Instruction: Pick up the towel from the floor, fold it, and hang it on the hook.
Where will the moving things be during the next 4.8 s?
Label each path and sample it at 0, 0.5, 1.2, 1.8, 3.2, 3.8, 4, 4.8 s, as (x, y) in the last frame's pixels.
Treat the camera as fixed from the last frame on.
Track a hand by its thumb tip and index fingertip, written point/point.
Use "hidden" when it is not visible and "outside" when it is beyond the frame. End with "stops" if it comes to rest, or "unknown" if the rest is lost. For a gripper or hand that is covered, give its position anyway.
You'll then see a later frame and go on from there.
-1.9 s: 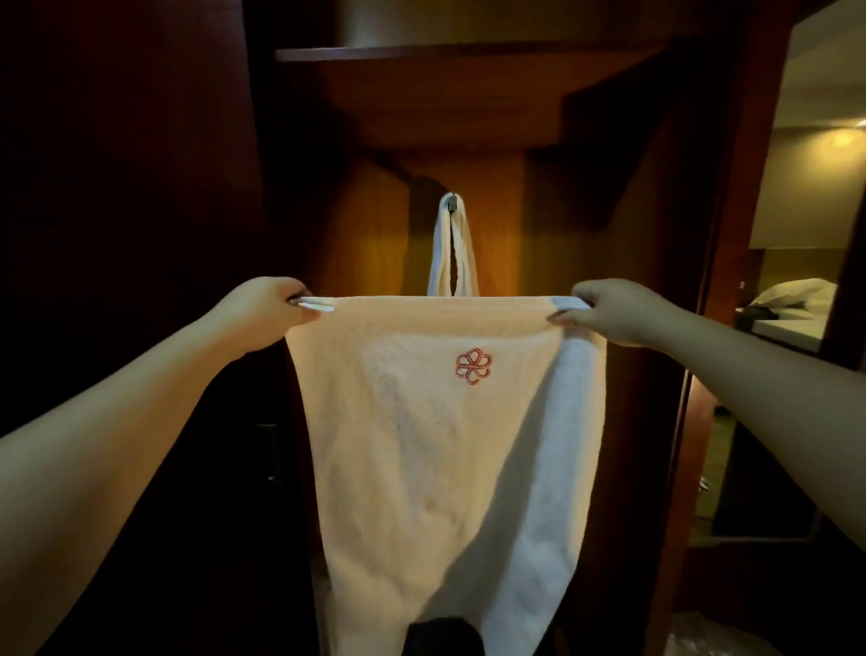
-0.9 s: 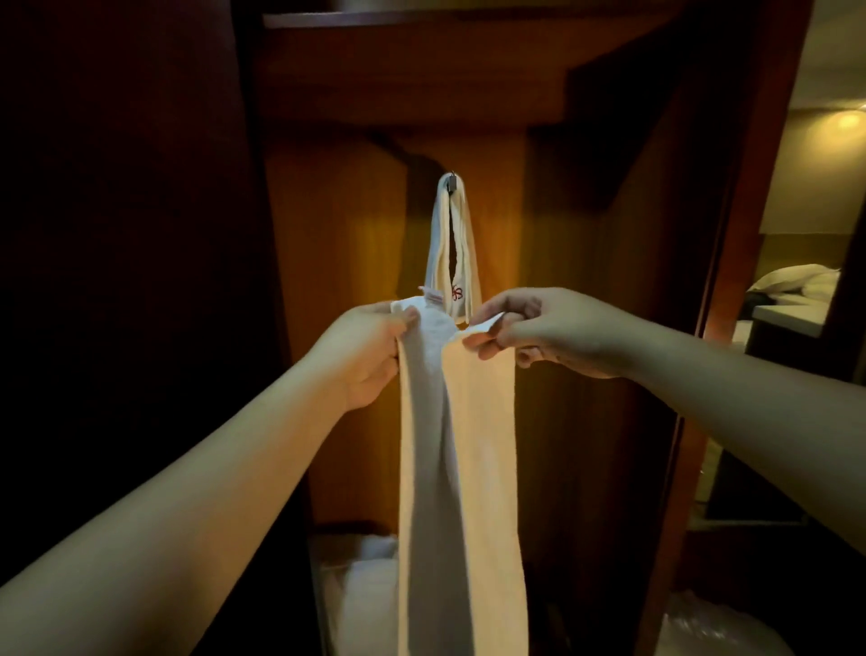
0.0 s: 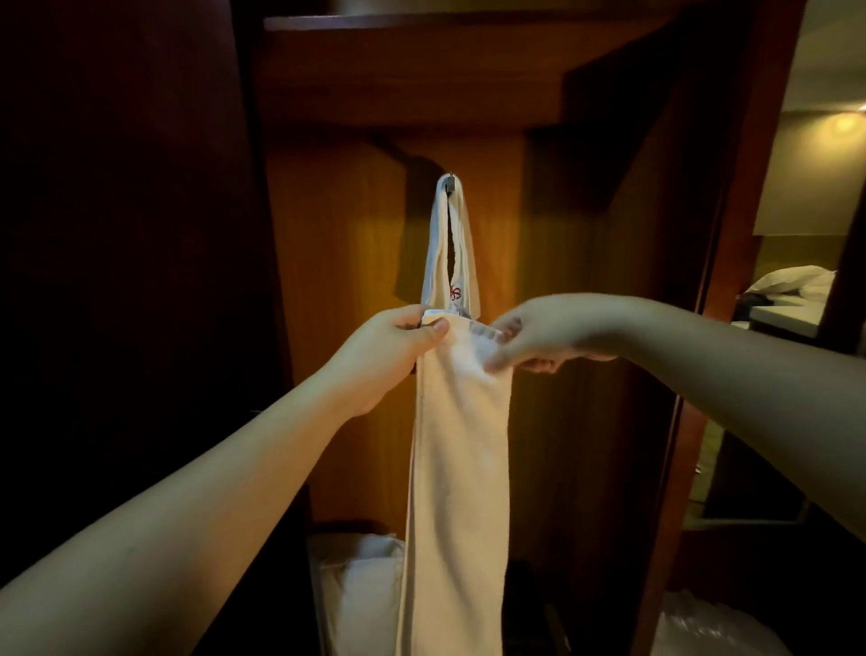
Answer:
white towel with red flower logo: (460, 480) (427, 488) (458, 487) (495, 513) (480, 634) outside outside (496, 569)
left hand: (442, 323)/(459, 321) (387, 340)/(403, 346) (385, 328)/(397, 334) (401, 348)/(421, 348) (396, 493)/(419, 488) (470, 510)/(485, 500) (452, 504)/(502, 488) (449, 462)/(449, 419)
right hand: (480, 367)/(495, 365) (526, 362)/(542, 372) (549, 335)/(552, 338) (588, 350)/(577, 358) (530, 477)/(517, 500) (492, 497)/(459, 513) (489, 494)/(456, 487) (484, 396)/(462, 430)

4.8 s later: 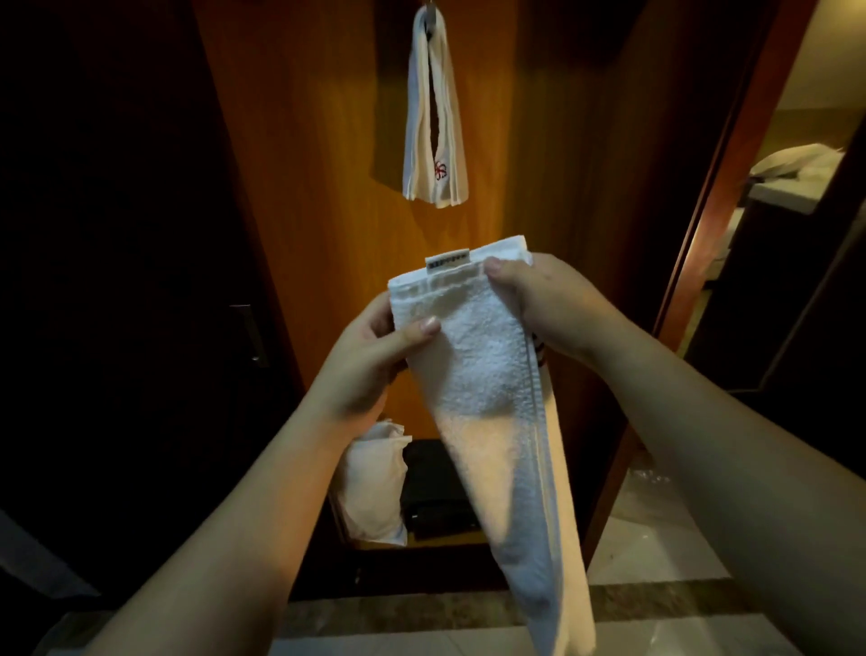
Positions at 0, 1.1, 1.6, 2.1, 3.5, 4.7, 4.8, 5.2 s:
white towel with red flower logo: (494, 426) (421, 386) (435, 402) (427, 404) (476, 450) (495, 184) (492, 182) (504, 171)
left hand: (444, 326)/(441, 286) (421, 236)/(419, 231) (415, 225)/(412, 216) (414, 213)/(410, 207) (409, 267)/(398, 286) (478, 282)/(479, 281) (495, 285)/(484, 283) (451, 307)/(444, 294)
right hand: (480, 254)/(456, 295) (442, 383)/(459, 360) (477, 363)/(484, 352) (456, 371)/(463, 365) (494, 388)/(455, 393) (497, 133)/(489, 181) (496, 129)/(488, 179) (509, 121)/(506, 163)

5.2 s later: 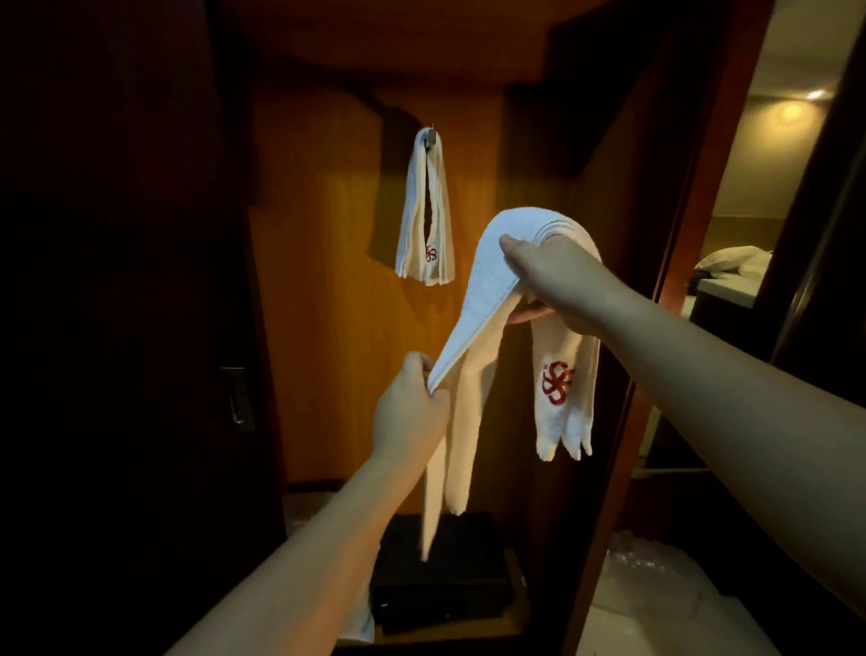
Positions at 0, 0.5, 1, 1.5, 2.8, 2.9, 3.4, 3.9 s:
white towel with red flower logo: (494, 271) (525, 282) (490, 287) (480, 318) (505, 309) (496, 294) (440, 240) (455, 240)
left hand: (444, 380)/(439, 369) (351, 402)/(351, 398) (280, 369)/(286, 352) (255, 354)/(277, 336) (394, 510)/(380, 480) (396, 496)/(400, 484) (482, 341)/(477, 335) (369, 264)/(388, 272)
right hand: (499, 234)/(496, 265) (561, 244)/(560, 250) (571, 249)/(572, 244) (577, 290)/(572, 286) (540, 269)/(544, 281) (517, 257)/(517, 269) (449, 196)/(446, 218) (515, 211)/(512, 233)

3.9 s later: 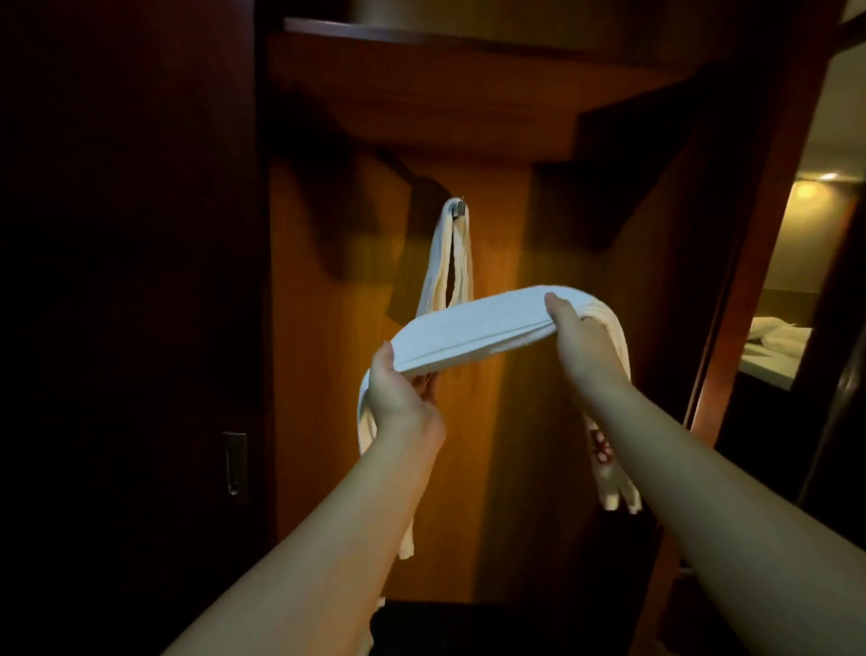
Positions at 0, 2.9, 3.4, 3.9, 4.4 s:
white towel with red flower logo: (487, 325) (458, 264) (462, 277) (462, 277) hidden
left hand: (390, 341)/(409, 348) (444, 314)/(451, 345) (444, 411)/(439, 416) (536, 619)/(526, 596) outside
right hand: (551, 294)/(546, 316) (471, 288)/(457, 310) (511, 393)/(517, 412) outside/(633, 648) outside

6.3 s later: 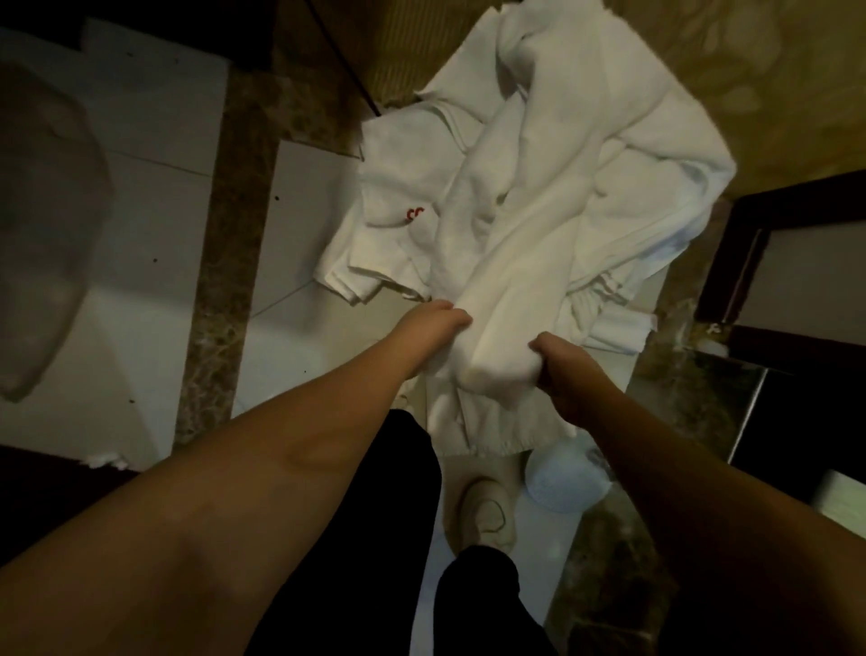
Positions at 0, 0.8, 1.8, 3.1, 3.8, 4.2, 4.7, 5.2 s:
white towel: (528, 230) (561, 410) hidden hidden hidden hidden hidden hidden

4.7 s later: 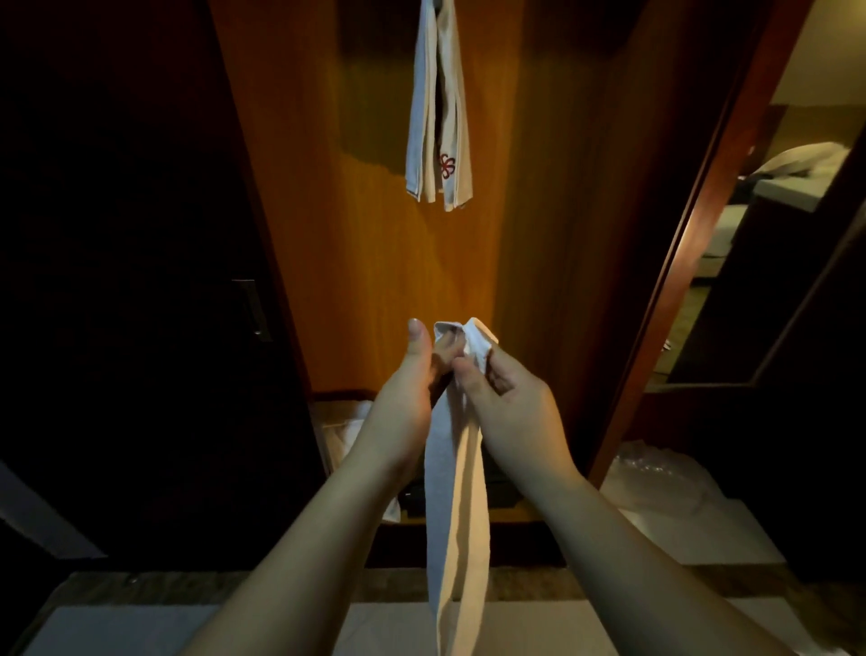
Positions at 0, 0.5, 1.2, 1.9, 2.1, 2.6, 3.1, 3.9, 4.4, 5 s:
white towel: (457, 487) (486, 454) (479, 465) (475, 423) (459, 406) (464, 461) (448, 501) (457, 496) (431, 456) (479, 473)
left hand: (424, 331)/(479, 342) (463, 355)/(453, 323) (380, 333)/(381, 326) (370, 270)/(366, 267) (388, 261)/(404, 261) (398, 327)/(416, 328) (389, 405)/(405, 409) (455, 442)/(462, 417) (479, 470)/(472, 401) (451, 403)/(454, 371)
right hand: (460, 359)/(445, 367) (521, 300)/(490, 297) (577, 316)/(557, 313) (593, 235)/(576, 243) (603, 206)/(582, 218) (554, 361)/(523, 355) (509, 405)/(499, 424) (468, 420)/(437, 417) (443, 419)/(434, 408) (488, 329)/(462, 363)

